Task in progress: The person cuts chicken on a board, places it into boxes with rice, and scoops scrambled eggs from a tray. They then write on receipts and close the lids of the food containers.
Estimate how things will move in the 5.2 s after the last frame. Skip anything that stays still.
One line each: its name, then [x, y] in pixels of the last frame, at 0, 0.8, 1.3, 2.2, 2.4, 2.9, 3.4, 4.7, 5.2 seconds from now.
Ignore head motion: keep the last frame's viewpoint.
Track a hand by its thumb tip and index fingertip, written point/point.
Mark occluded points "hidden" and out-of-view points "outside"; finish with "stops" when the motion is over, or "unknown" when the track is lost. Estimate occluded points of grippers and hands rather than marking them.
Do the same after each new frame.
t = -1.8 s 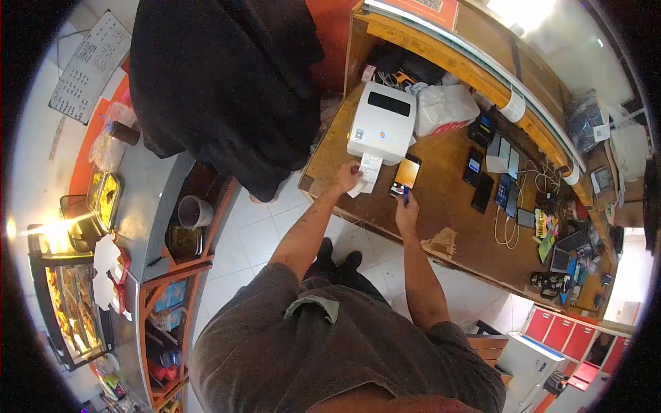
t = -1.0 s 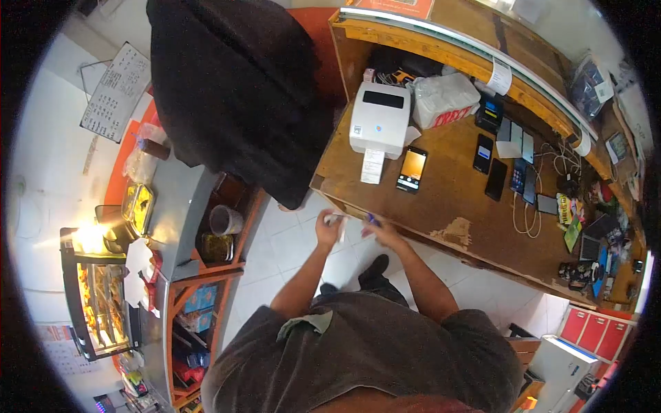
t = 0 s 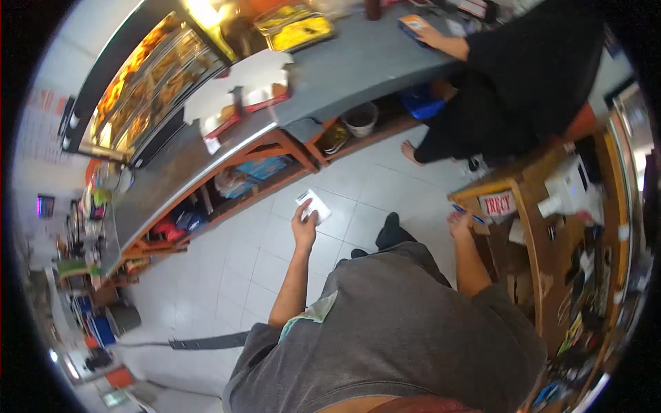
white printed receipt: [313, 206] [244, 103] [243, 103] [295, 73] [310, 78] stops
blue ballpoint pen: [468, 214] [295, 80] [295, 86] [371, 29] [353, 51] [326, 74] [325, 75] [327, 76] [331, 72]
red and white takeaway box: [264, 85] [266, 93] [266, 96] [351, 45] stops
left hand: [315, 212]/[311, 201] [254, 100]/[239, 93] [251, 100]/[237, 94] [295, 74]/[284, 61] [313, 82]/[304, 68] stops
right hand: [464, 205]/[456, 203] [285, 80]/[289, 81] [285, 90]/[289, 91] [364, 21]/[364, 23] [347, 47]/[345, 49] [319, 70]/[320, 74] [319, 71]/[320, 75] [318, 72]/[318, 76] [324, 68]/[323, 71]

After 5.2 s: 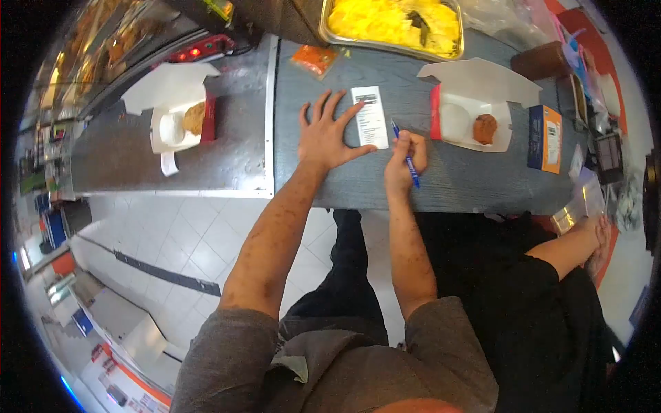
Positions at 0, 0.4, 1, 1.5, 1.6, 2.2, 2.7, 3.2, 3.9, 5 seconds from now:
blue ballpoint pen: [407, 155] [386, 109] stops
black serving spoon: [419, 25] [419, 25] [419, 25] [419, 25] [419, 25] [419, 25] [419, 25] [418, 26] [407, 2] [445, 2]
small green packet: hidden hidden hidden hidden [583, 66] hidden hidden [468, 103] stops
right hand: [401, 135]/[396, 138] [474, 79]/[476, 64] [516, 18]/[524, 26] unknown

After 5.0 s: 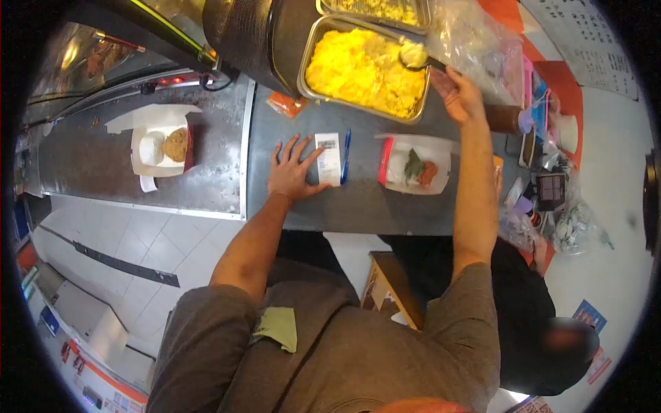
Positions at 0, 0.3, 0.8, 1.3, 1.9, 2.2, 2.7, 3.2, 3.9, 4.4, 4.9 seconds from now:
blue ballpoint pen: [346, 156] [346, 156] [346, 156] [346, 156] [346, 156] [346, 156] [346, 156] [346, 156] [346, 156] [345, 174] [336, 155]
black serving spoon: [419, 59] [447, 153] [434, 168] [408, 86] [399, 97] stops
right hand: [449, 68]/[441, 68] [470, 181]/[464, 169] [428, 191]/[433, 183] [413, 104]/[415, 95] [544, 74]/[543, 74] [500, 22]/[499, 22] outside outside [462, 182]/[466, 174] [350, 148]/[357, 145] [452, 137]/[466, 124]

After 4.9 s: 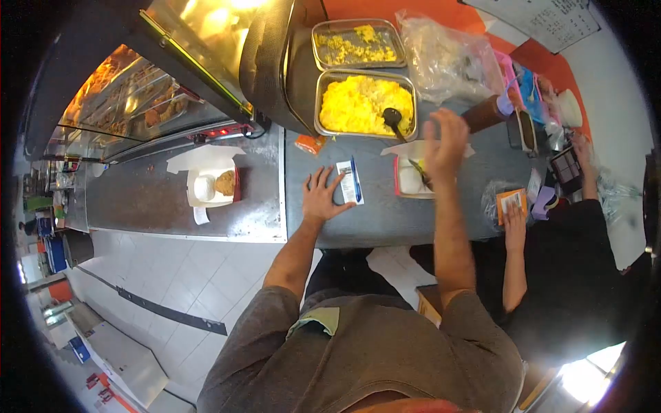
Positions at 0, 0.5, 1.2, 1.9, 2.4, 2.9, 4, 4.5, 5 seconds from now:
red and white takeaway box: [421, 172] [419, 177] [417, 191] [421, 195] [414, 189] [431, 204] [414, 200] [423, 205] [425, 213]
left hand: [353, 205]/[343, 174] [351, 197]/[338, 175] [412, 193]/[393, 175] [405, 178]/[401, 184] [390, 193]/[384, 177] [408, 211]/[426, 185] [392, 196]/[391, 181] [396, 223]/[426, 199] [397, 228]/[426, 217]
right hand: [422, 127]/[431, 115] [426, 184]/[433, 168] [437, 189]/[439, 188] [451, 180]/[446, 179] [441, 196]/[438, 189] [456, 202]/[461, 190] [435, 204]/[433, 201] [430, 225]/[428, 211] [424, 232]/[429, 221]

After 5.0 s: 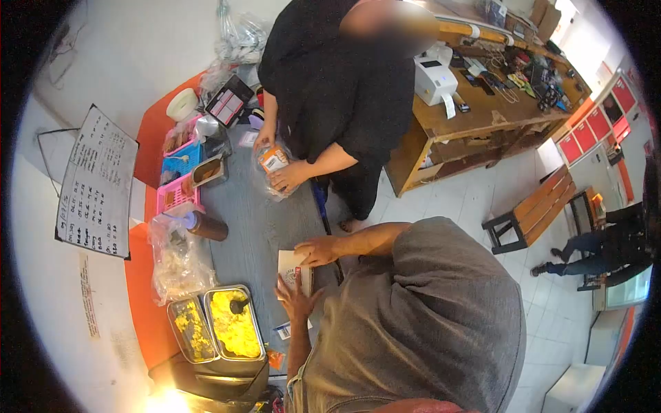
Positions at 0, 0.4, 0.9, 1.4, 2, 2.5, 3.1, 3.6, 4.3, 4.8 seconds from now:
white printed receipt: [286, 330] [286, 330] [286, 330] [294, 329] [248, 300] [262, 249] [250, 196] [254, 203] [254, 228] [238, 219]
blue ballpoint pen: [283, 325] [283, 325] [283, 325] [283, 325] [283, 325] [283, 325] [283, 325] [286, 326] [275, 216] [247, 201]
red and white takeaway box: [295, 273] [294, 266] [274, 244] [274, 240] [274, 243] [266, 249] [251, 199] [253, 200] [264, 227] [275, 230]
left hand: [316, 290]/[298, 272] [313, 275]/[292, 267] [294, 266]/[263, 265] [302, 329]/[294, 340] [253, 299]/[240, 304] [273, 261]/[265, 260] [319, 327]/[314, 330] [291, 319]/[295, 327] [268, 231]/[264, 231] [280, 233]/[259, 232]
right hand: [312, 269]/[302, 266] [301, 263]/[290, 247] [280, 249]/[268, 242] [260, 227]/[257, 218] [263, 231]/[261, 225] [264, 248]/[252, 240] [262, 207]/[247, 199] [263, 210]/[250, 206] [268, 225]/[261, 225] [242, 205]/[238, 199]

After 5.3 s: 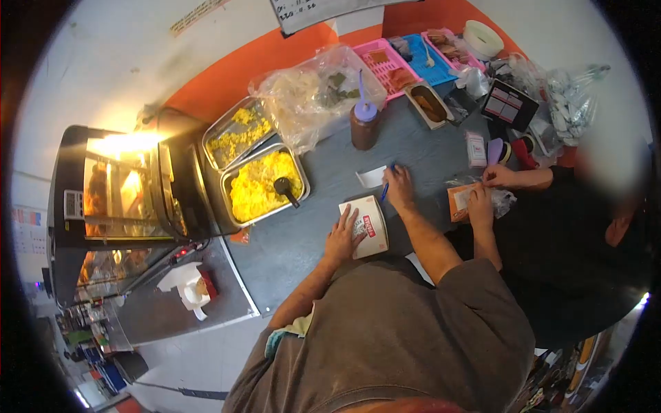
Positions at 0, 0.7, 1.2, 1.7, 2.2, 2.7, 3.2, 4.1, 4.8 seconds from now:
white printed receipt: [373, 177] [383, 166] [365, 224] [355, 222] [350, 223] [352, 224] [352, 222] [352, 231] [407, 156]
blue ballpoint pen: [387, 183] [393, 183] [386, 212] [375, 216] [374, 227] [388, 219] [378, 228] [370, 235] [423, 157]
red and white takeaway box: [365, 226] [363, 229] [363, 229] [363, 229] [363, 229] [363, 229] [363, 229] [361, 224] [410, 167]
left hand: [365, 235]/[356, 210] [345, 249]/[336, 231] [362, 231]/[350, 209] [357, 238]/[348, 220] [364, 238]/[351, 220] [363, 239]/[350, 220] [364, 240]/[350, 220] [363, 255]/[346, 227] [220, 315]/[218, 319]
right hand: [383, 180]/[386, 170] [384, 180]/[387, 178] [373, 222]/[372, 224] [366, 216]/[372, 212] [365, 222]/[365, 228] [377, 216]/[374, 224] [370, 223]/[372, 228] [359, 242]/[360, 225] [405, 160]/[414, 153]

